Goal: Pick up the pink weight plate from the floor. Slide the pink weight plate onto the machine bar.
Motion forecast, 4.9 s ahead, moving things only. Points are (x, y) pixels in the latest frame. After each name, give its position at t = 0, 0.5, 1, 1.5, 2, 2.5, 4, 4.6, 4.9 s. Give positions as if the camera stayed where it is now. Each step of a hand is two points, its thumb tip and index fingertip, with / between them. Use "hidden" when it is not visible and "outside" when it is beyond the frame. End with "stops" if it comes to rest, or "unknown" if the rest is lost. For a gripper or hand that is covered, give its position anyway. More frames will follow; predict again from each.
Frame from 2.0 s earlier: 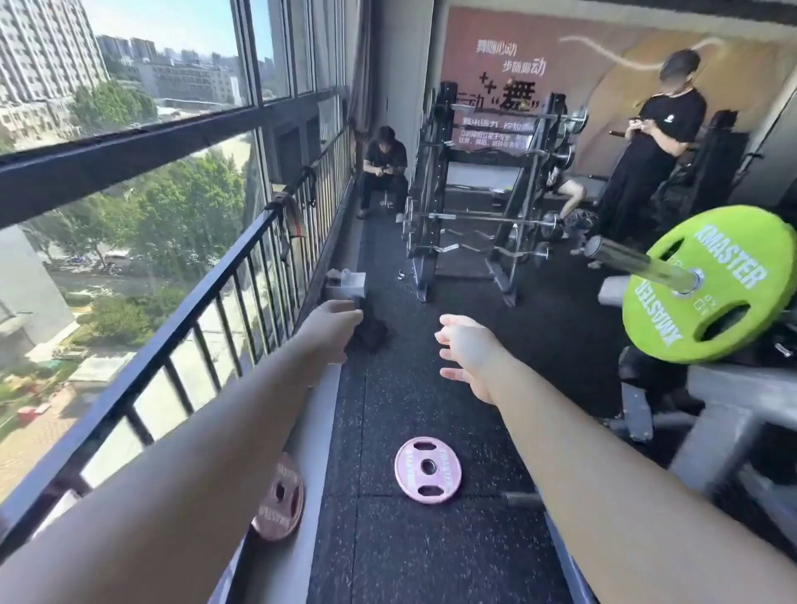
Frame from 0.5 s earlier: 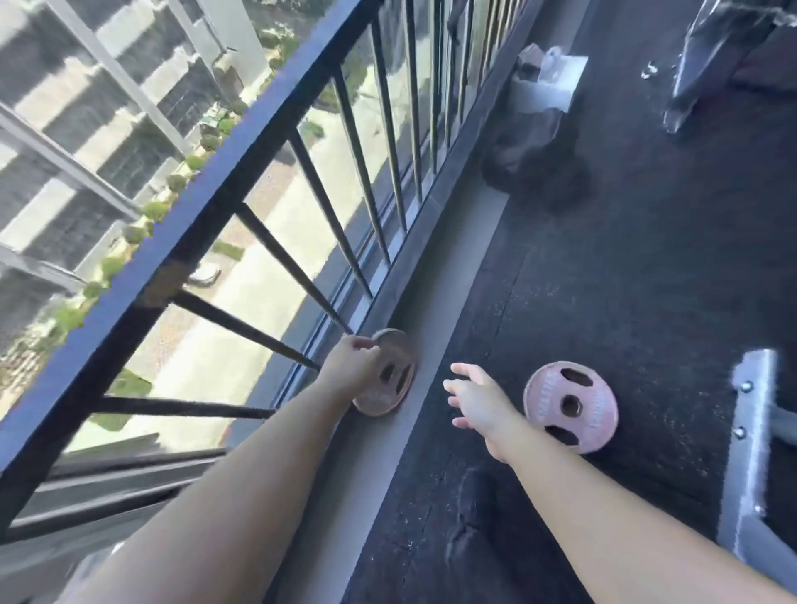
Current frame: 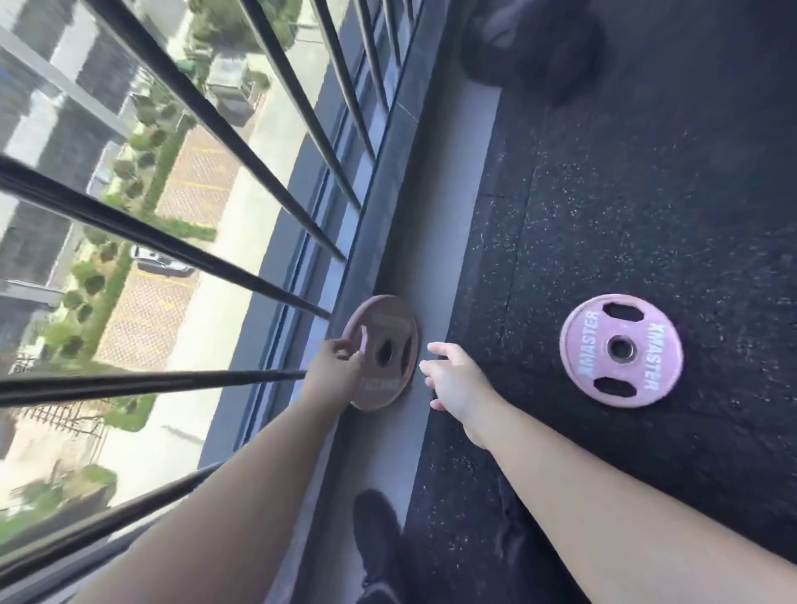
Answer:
pink weight plate: (382, 352) (381, 353) (404, 366) (459, 400) (527, 361) (687, 423) outside outside outside
left hand: (360, 347)/(348, 341) (369, 344)/(350, 338) (400, 361)/(406, 355) (433, 407)/(428, 406) (471, 333)/(478, 331) (650, 359)/(670, 360) outside outside outside
right hand: (426, 364)/(425, 345) (427, 371)/(426, 355) (445, 368)/(445, 352) (523, 369)/(511, 355) (623, 364)/(617, 347) outside outside outside outside

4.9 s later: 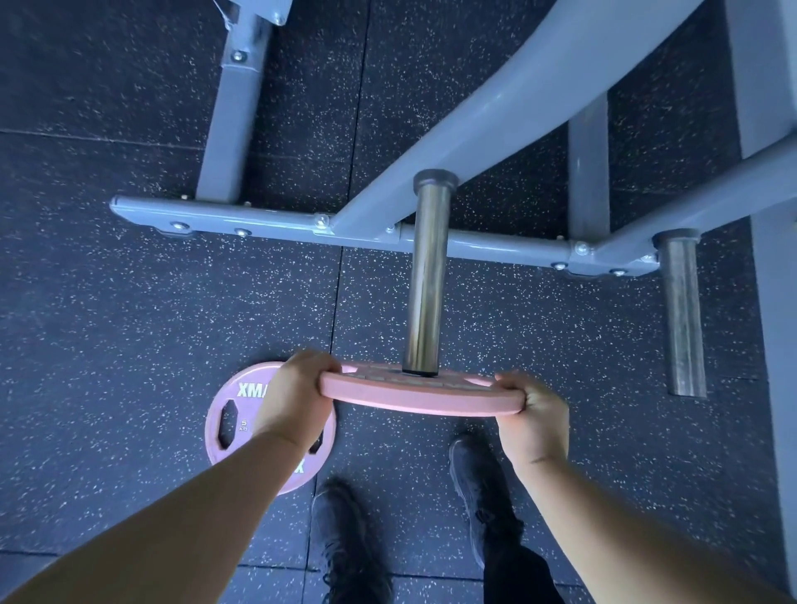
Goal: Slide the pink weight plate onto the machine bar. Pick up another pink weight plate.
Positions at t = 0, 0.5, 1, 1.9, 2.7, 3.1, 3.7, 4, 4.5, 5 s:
pink weight plate: (422, 390) (428, 370) (434, 264) (433, 178) (444, 172) stops
pink weight plate: (267, 426) (267, 426) (267, 426) (267, 426) (267, 426) (267, 426) (271, 425) (273, 424) (274, 425) (285, 431)
left hand: (313, 390)/(339, 383) (320, 367)/(344, 358) (351, 258)/(363, 251) (358, 175)/(368, 154) (246, 352)/(252, 329) (181, 427)/(195, 406) (221, 420)/(207, 404) (216, 423)/(205, 404) (222, 418)/(215, 414) (209, 445)/(218, 429)
right hand: (492, 399)/(485, 387) (508, 374)/(500, 355) (515, 273)/(506, 260) (521, 200)/(514, 190) (391, 402)/(391, 391) (304, 420)/(308, 411) (318, 415)/(334, 396) (325, 413)/(336, 398) (320, 408)/(334, 398) (345, 406)/(340, 394)

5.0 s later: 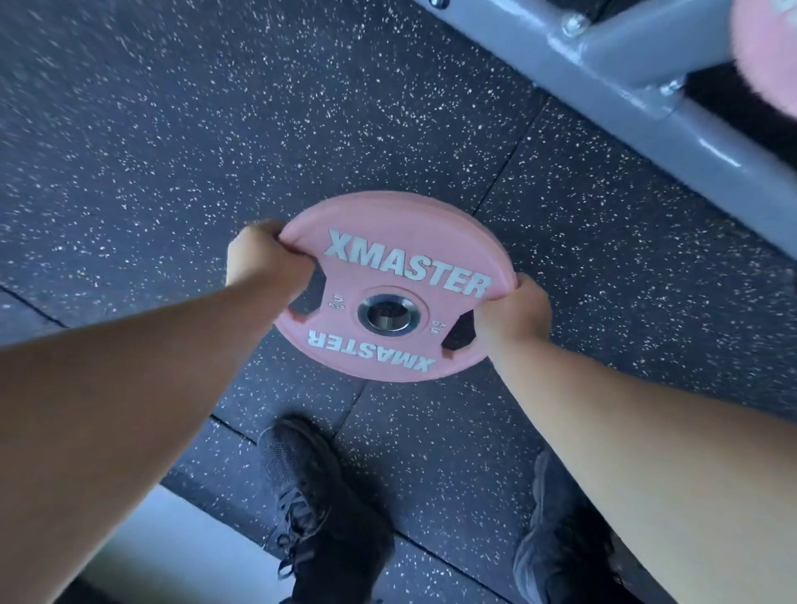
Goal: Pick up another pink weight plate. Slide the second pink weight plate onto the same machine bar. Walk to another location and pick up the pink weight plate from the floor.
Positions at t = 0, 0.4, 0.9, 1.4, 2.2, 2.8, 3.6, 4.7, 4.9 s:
pink weight plate: (394, 294) (583, 305) outside outside outside outside outside outside outside
left hand: (287, 254)/(306, 241) (388, 195)/(436, 182) outside (731, 206)/outside (742, 172)/outside outside outside unknown
right hand: (494, 306)/(490, 286) (740, 383)/(755, 354) outside outside outside outside outside unknown

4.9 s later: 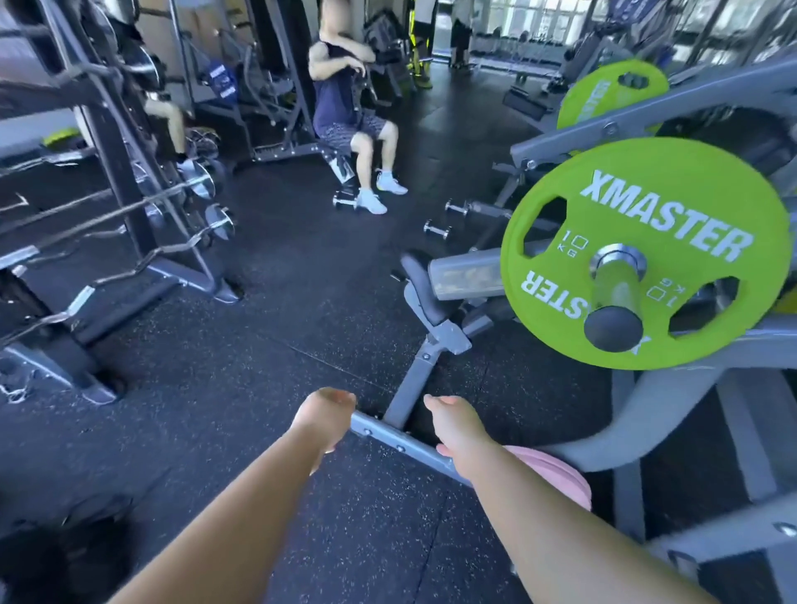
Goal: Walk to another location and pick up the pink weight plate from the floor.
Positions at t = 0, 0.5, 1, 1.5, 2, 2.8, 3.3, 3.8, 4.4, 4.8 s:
left hand: (344, 397)/(355, 411) (349, 306)/(352, 314) (331, 226)/(335, 233) (342, 176)/(344, 184) (396, 145)/(395, 142) (463, 123)/(463, 129) (494, 129)/(494, 134) (536, 135)/(535, 141) (555, 150)/(554, 156) (548, 178)/(546, 185)
right hand: (432, 400)/(429, 411) (391, 316)/(392, 328) (363, 239)/(364, 252) (378, 202)/(374, 209) (425, 165)/(421, 169) (478, 140)/(473, 143) (508, 139)/(504, 142) (548, 143)/(543, 147) (557, 153)/(553, 154) (552, 182)/(549, 183)

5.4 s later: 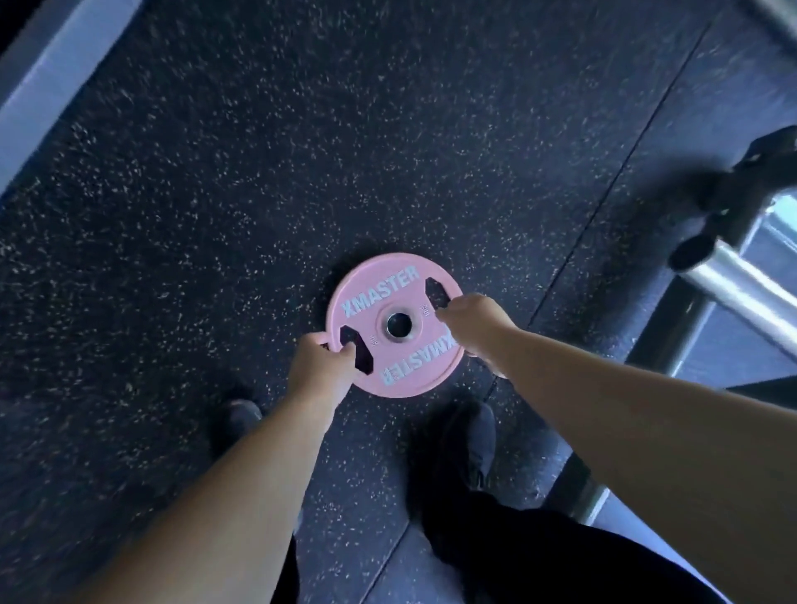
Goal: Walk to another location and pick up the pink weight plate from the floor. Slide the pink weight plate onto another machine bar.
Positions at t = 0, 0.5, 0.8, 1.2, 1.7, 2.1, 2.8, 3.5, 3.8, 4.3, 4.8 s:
pink weight plate: (397, 325) (397, 327) (398, 330) (413, 331) (442, 307) (627, 253) (768, 255) (750, 229) (758, 238) (762, 251) (776, 260)
left hand: (351, 341)/(335, 337) (350, 352)/(322, 332) (346, 344)/(323, 335) (353, 334)/(343, 331) (323, 258)/(343, 254) (434, 13)/(484, 29) (726, 72)/(715, 103) outside/(796, 117) outside (792, 132)/(789, 157) outside
right hand: (442, 310)/(445, 318) (432, 282)/(437, 262) (430, 280)/(436, 262) (460, 280)/(459, 281) (552, 336)/(548, 334) (740, 433)/(758, 436) (767, 391)/outside (689, 326)/(699, 319) (695, 340)/(713, 329) (708, 346)/(729, 335) (689, 349)/(750, 343)

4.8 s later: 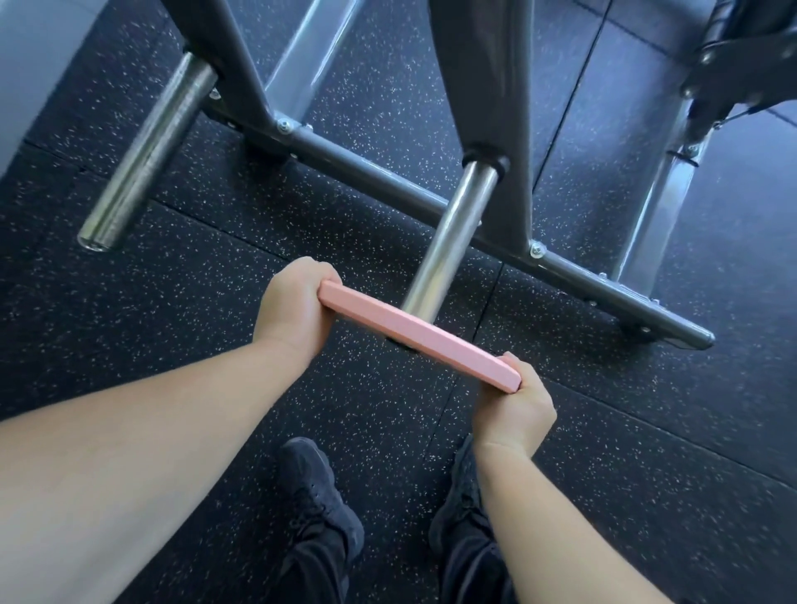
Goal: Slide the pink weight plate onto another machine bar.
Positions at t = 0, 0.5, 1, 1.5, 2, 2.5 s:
pink weight plate: (418, 336) (415, 322) (421, 316) (421, 315) (420, 321) (443, 274)
left hand: (331, 297)/(333, 297) (329, 293)/(338, 288) (337, 276)/(346, 273) (331, 267)/(342, 254) (347, 241)/(348, 266) (381, 216)/(377, 220)
right hand: (488, 375)/(489, 361) (493, 361)/(492, 343) (496, 356)/(494, 340) (499, 362)/(497, 347) (527, 338)/(489, 338) (524, 288)/(503, 296)

